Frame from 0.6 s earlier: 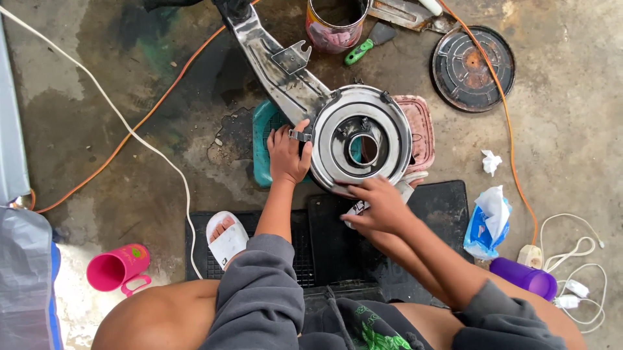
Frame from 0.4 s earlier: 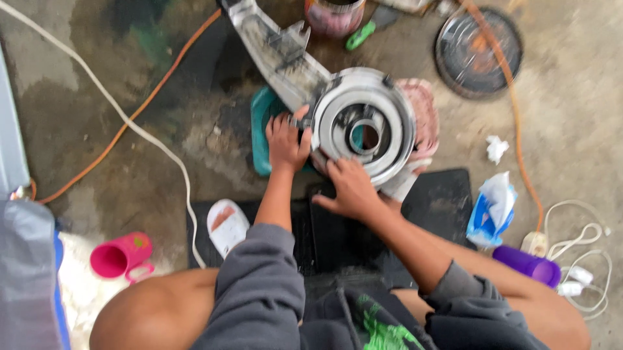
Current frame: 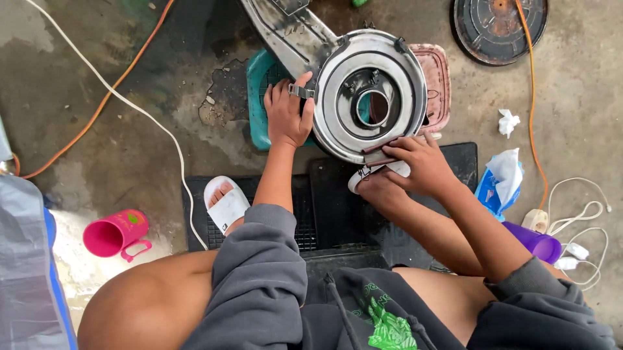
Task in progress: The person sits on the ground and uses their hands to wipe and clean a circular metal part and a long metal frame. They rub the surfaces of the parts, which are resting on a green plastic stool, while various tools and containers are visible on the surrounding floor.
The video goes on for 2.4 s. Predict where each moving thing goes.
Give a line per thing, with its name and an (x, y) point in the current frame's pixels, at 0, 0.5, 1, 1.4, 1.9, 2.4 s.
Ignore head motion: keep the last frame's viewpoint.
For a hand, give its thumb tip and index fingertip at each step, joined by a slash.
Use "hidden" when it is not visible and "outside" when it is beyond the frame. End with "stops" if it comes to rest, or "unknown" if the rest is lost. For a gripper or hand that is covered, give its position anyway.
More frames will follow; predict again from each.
small brown piece of sandpaper: (379, 154) (321, 125) (351, 151) (339, 141) (323, 125) (326, 136)
right hand: (385, 178)/(383, 151) (322, 168)/(329, 133) (364, 175)/(361, 153) (347, 179)/(353, 138) (327, 168)/(338, 123) (336, 172)/(340, 132)

